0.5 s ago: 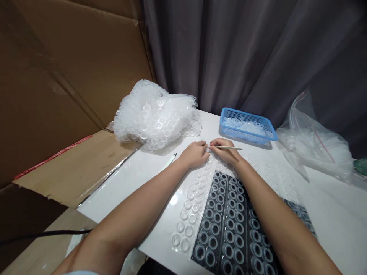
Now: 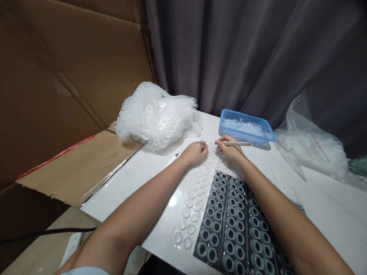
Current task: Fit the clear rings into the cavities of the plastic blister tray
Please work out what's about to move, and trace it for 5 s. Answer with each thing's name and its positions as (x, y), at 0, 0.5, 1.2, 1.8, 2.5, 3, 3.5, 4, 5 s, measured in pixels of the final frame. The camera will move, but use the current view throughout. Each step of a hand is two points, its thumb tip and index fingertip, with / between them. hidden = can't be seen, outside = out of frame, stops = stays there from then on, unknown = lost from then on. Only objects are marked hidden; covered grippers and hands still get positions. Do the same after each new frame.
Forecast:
white tweezers: (233, 144) (230, 149) (227, 151) (234, 149) (229, 152) (225, 155) (233, 155) (229, 156) (223, 163)
left hand: (207, 150)/(208, 153) (206, 149)/(208, 153) (209, 153)/(209, 155) (209, 154)/(208, 156) (206, 152)/(208, 154) (205, 154)/(208, 153) (200, 156)/(206, 151) (203, 158)/(206, 157) (204, 159)/(206, 158)
right hand: (216, 141)/(218, 144) (212, 149)/(212, 151) (212, 152)/(210, 151) (221, 142)/(220, 143) (210, 153)/(211, 155) (209, 155)/(208, 156) (213, 153)/(214, 155) (210, 157)/(211, 159) (208, 160)/(207, 162)

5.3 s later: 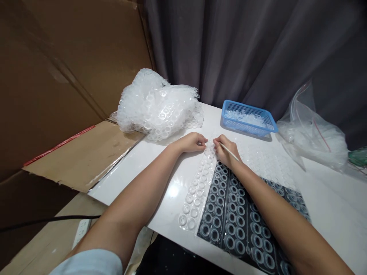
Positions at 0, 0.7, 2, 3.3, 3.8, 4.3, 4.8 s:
white tweezers: (228, 150) (229, 151) (229, 163) (228, 165) (224, 168) (233, 166) (225, 168)
left hand: (205, 148)/(203, 151) (203, 155)/(205, 151) (198, 164)/(204, 153) (199, 165)/(202, 155) (206, 166)/(197, 170) (202, 185)/(187, 196) (193, 195)/(192, 186)
right hand: (217, 141)/(216, 143) (210, 151)/(210, 153) (206, 163)/(206, 164) (209, 160)/(208, 160) (208, 162)/(207, 163) (210, 163)/(209, 163) (203, 168)/(204, 171)

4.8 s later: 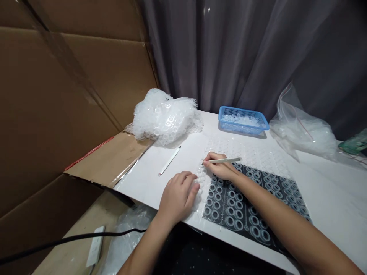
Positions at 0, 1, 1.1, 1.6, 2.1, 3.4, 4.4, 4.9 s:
white tweezers: (222, 160) (221, 165) (226, 157) (222, 166) (219, 170) (219, 178) stops
left hand: (197, 182)/(196, 177) (203, 187)/(204, 174) (203, 188)/(203, 174) (202, 188)/(199, 171) (202, 188)/(199, 172) (194, 188)/(198, 179) (195, 195)/(196, 184) (194, 196)/(195, 185)
right hand: (204, 162)/(205, 164) (206, 161)/(204, 162) (209, 155)/(208, 156) (203, 170)/(203, 171) (201, 171)/(201, 174) (199, 178)/(200, 181) (199, 182)/(198, 184) (199, 183)/(198, 185)

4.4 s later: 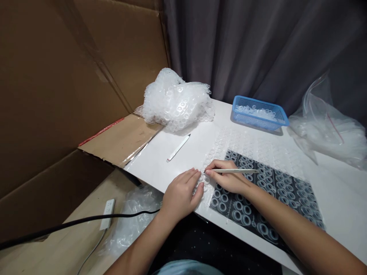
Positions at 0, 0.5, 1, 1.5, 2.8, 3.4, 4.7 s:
white tweezers: (231, 170) (230, 171) (232, 181) (230, 179) (230, 182) (229, 198) (227, 190)
left hand: (202, 184)/(203, 173) (200, 184)/(203, 174) (199, 183)/(203, 176) (195, 193)/(200, 188) (196, 192)/(200, 190) (195, 192)/(200, 190) (195, 197)/(196, 193)
right hand: (207, 171)/(206, 173) (207, 172)/(206, 174) (214, 164)/(210, 165) (205, 179)/(203, 182) (205, 181)/(202, 182) (204, 185)/(200, 186) (202, 190)/(200, 192)

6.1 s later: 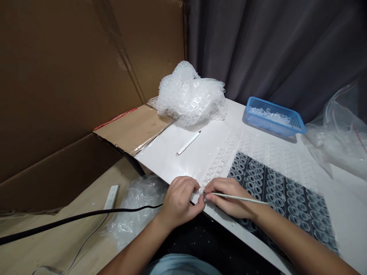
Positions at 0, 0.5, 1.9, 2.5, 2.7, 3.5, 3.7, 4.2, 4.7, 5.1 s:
white tweezers: (236, 198) (252, 211) outside outside outside outside outside outside outside outside
left hand: (200, 194)/(199, 191) (198, 191)/(201, 183) (354, 267)/(342, 257) (341, 257)/(337, 257) (346, 258)/(337, 258) (353, 243)/(341, 243) (346, 247)/(335, 244) outside/(353, 234) (342, 234)/(330, 233) outside/(356, 215)
right hand: (207, 197)/(206, 198) (218, 180)/(214, 179) outside outside outside outside outside outside outside/(359, 247) outside/(357, 236)

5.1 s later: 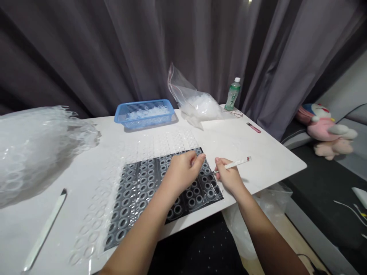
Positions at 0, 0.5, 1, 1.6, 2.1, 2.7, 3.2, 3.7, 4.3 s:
white tweezers: (232, 165) (226, 166) (225, 161) (225, 154) (218, 154) (215, 149) (213, 140) stops
left hand: (202, 157)/(195, 169) (208, 169)/(207, 174) (204, 164)/(205, 165) (195, 145)/(195, 151) (201, 157)/(201, 161) (200, 158)/(201, 160) (191, 138)/(188, 143) (197, 154)/(198, 157) (193, 145)/(192, 146)
right hand: (215, 159)/(216, 172) (211, 160)/(214, 174) (210, 155)/(211, 167) (210, 149)/(210, 160) (205, 151)/(208, 163) (201, 146)/(205, 158) (199, 140)/(203, 150) (199, 142)/(202, 152) (199, 138)/(201, 148)

